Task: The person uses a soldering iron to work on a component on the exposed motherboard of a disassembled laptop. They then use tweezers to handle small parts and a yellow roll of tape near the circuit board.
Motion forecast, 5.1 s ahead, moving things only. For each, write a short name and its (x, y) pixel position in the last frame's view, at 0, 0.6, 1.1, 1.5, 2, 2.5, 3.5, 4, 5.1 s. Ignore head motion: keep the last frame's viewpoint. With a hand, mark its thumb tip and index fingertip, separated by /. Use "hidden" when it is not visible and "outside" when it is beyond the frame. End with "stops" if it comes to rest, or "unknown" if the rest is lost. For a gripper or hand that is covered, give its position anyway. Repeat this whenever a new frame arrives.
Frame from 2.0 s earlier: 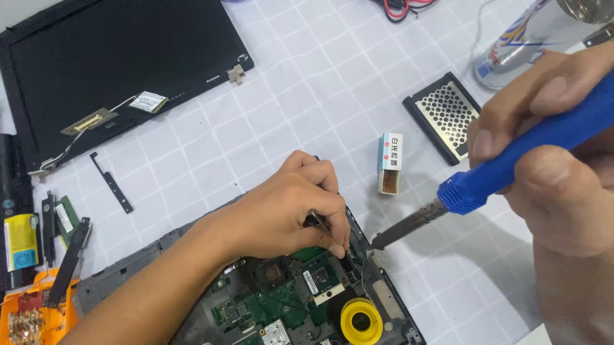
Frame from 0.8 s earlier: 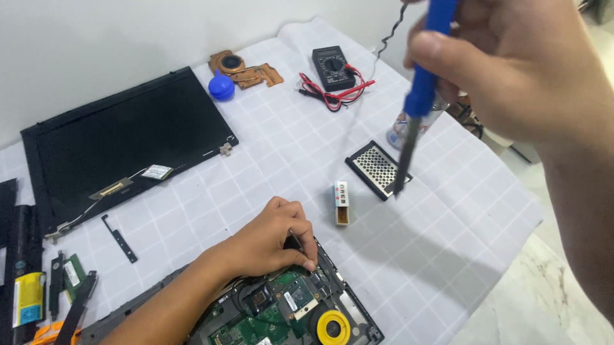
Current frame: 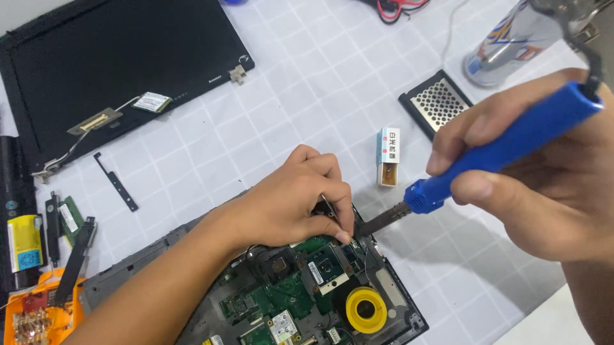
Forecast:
blue soldering iron: (480, 161) (480, 182) (536, 195) (551, 137) (554, 42) (462, 120) (479, 107) (492, 83) (497, 88)
metal tweezers: (330, 208) (331, 204) (328, 204) (309, 197) (196, 337) outside outside outside (335, 182)
laptop base with exposed motherboard: (264, 292) (264, 292) (264, 292) (264, 292) (264, 292) (264, 292) (264, 292) (277, 260) (285, 254)
left hand: (348, 245)/(347, 238) (350, 241)/(348, 232) (349, 241)/(348, 235) (341, 228)/(336, 225) (241, 322)/(218, 334) outside outside outside (374, 194)/(363, 194)
right hand: (461, 181)/(476, 128) (459, 203)/(481, 150) (586, 171)/(557, 174) (589, 119)/(608, 65) outside (483, 99)/(478, 53) (513, 85)/(489, 14) (534, 50)/outside (531, 66)/outside

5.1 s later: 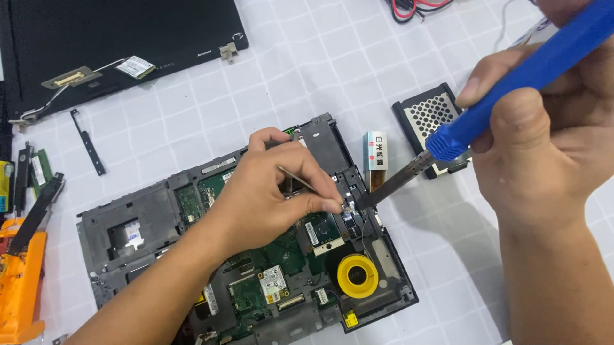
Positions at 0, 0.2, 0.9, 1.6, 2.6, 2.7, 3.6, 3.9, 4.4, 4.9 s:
blue soldering iron: (485, 115) (483, 126) (478, 145) (475, 150) (488, 168) (490, 170) (469, 197) (479, 201) (470, 206) (465, 210)
metal tweezers: (302, 182) (315, 193) (332, 194) (339, 186) (336, 182) (335, 180) (344, 170) stops
left hand: (341, 202)/(328, 201) (346, 210)/(342, 216) (352, 215)/(350, 212) (350, 210)/(349, 207) (351, 207)/(348, 199) (351, 203)/(349, 200) (350, 204)/(349, 194) stops
right hand: (521, 97)/(548, 3) (525, 110)/(542, 17) (517, 144)/(483, 104) (507, 151)/(505, 88) (476, 194)/(538, 116) (477, 195)/(538, 119) (471, 226)/(518, 163) (459, 228)/(513, 164) (456, 232)/(493, 174) (459, 242)/(495, 189)

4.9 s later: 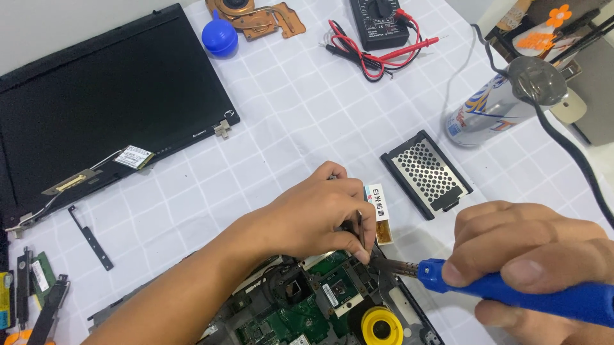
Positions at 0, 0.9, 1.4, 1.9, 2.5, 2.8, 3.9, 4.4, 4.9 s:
blue soldering iron: (489, 286) (491, 293) (487, 301) (512, 273) (526, 251) (537, 247) (542, 245) (521, 244) (544, 232)
metal tweezers: (361, 228) (361, 228) (361, 228) (358, 229) (359, 227) (356, 221) (343, 230) (333, 239) (359, 280)
left hand: (369, 262)/(366, 253) (369, 260)/(365, 253) (369, 261)/(366, 254) (371, 261)/(366, 255) (371, 261)/(369, 256) (370, 261)/(369, 251) (362, 263)/(364, 252) (347, 253)/(346, 250) (357, 274)/(358, 281)
right hand: (490, 313)/(512, 271) (487, 321)/(524, 291) (490, 332)/(526, 309) (562, 309)/(532, 277) (582, 280)/(612, 230) (577, 268)/(609, 225) (557, 260)/(591, 220) (541, 256)/(571, 219) (586, 233)/outside

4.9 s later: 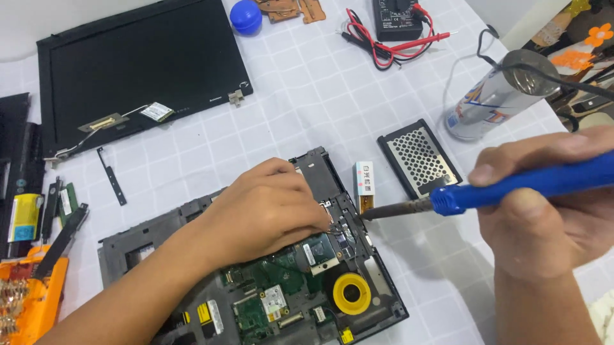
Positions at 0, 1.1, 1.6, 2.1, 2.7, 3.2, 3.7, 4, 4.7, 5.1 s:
blue soldering iron: (489, 195) (476, 190) (470, 194) (465, 196) (463, 203) (467, 212) (466, 215) (465, 220) (462, 232) (452, 221)
left hand: (323, 224)/(323, 230) (307, 224)/(318, 225) (312, 223)/(310, 238) (305, 225)/(310, 244) (305, 225)/(314, 243) (310, 227)/(320, 242) (315, 224)/(324, 239) (322, 223)/(326, 238) (330, 224)/(331, 236) (332, 225)/(332, 231)
right hand: (523, 194)/(563, 155) (525, 182)/(512, 159) (516, 185)/(521, 151) (510, 187)/(501, 159) (480, 203)/(511, 164) (472, 210)/(504, 181) (466, 216)/(503, 187) (458, 225)/(495, 194) (436, 234)/(471, 205) (423, 221)/(459, 190)

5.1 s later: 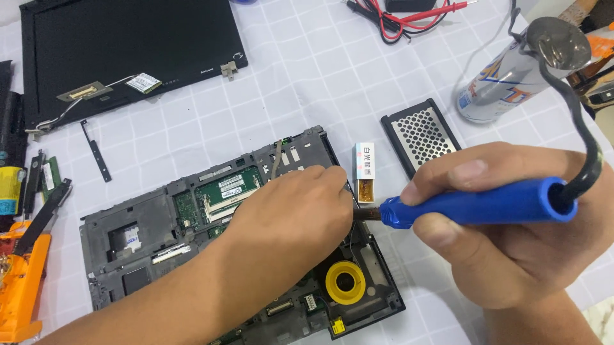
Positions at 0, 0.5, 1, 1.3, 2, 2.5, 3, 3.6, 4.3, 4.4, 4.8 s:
blue soldering iron: (460, 207) (460, 197) (447, 196) (443, 197) (487, 189) (462, 199) (453, 206) (488, 200) (496, 190) (497, 190) (465, 204)
left hand: (326, 210)/(326, 216) (322, 209)/(323, 222) (321, 210)/(318, 223) (323, 209)/(322, 218) (306, 214)/(312, 228) (321, 212)/(321, 220) (318, 213)/(319, 225) (307, 213)/(314, 229) (308, 211)/(318, 225) (305, 214)/(316, 227) (315, 212)/(322, 222)
right hand: (426, 206)/(471, 171) (427, 207)/(478, 161) (410, 207)/(481, 160) (404, 206)/(467, 161) (470, 188)/(524, 153) (429, 203)/(507, 162) (415, 210)/(480, 170) (454, 206)/(514, 164) (490, 192)/(550, 154) (485, 191)/(543, 157) (435, 206)/(526, 171)

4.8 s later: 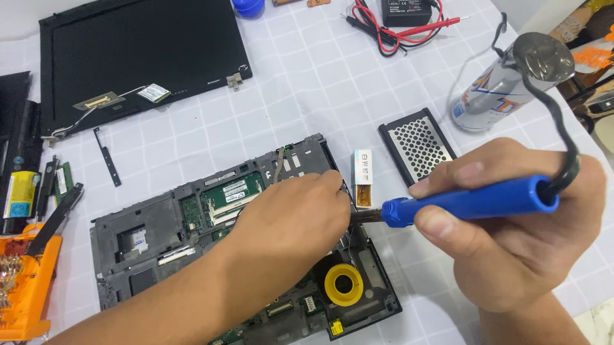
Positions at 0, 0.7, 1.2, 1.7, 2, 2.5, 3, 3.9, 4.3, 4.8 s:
blue soldering iron: (453, 205) (479, 196) (447, 206) (433, 207) (433, 206) (436, 206) (436, 210) (440, 210) (440, 211) (470, 209)
left hand: (316, 216)/(322, 225) (303, 220)/(318, 229) (311, 219)/(322, 225) (316, 218)/(321, 228) (316, 218)/(323, 226) (313, 218)/(320, 227) (308, 220)/(319, 228) (305, 223)/(323, 222) (309, 220)/(321, 223) (296, 221)/(316, 230)
right hand: (425, 208)/(506, 175) (486, 201)/(532, 151) (413, 216)/(489, 176) (405, 214)/(462, 182) (403, 215)/(450, 177) (406, 213)/(460, 180) (407, 217)/(457, 181) (411, 225)/(453, 184) (410, 226)/(449, 185) (448, 219)/(516, 180)

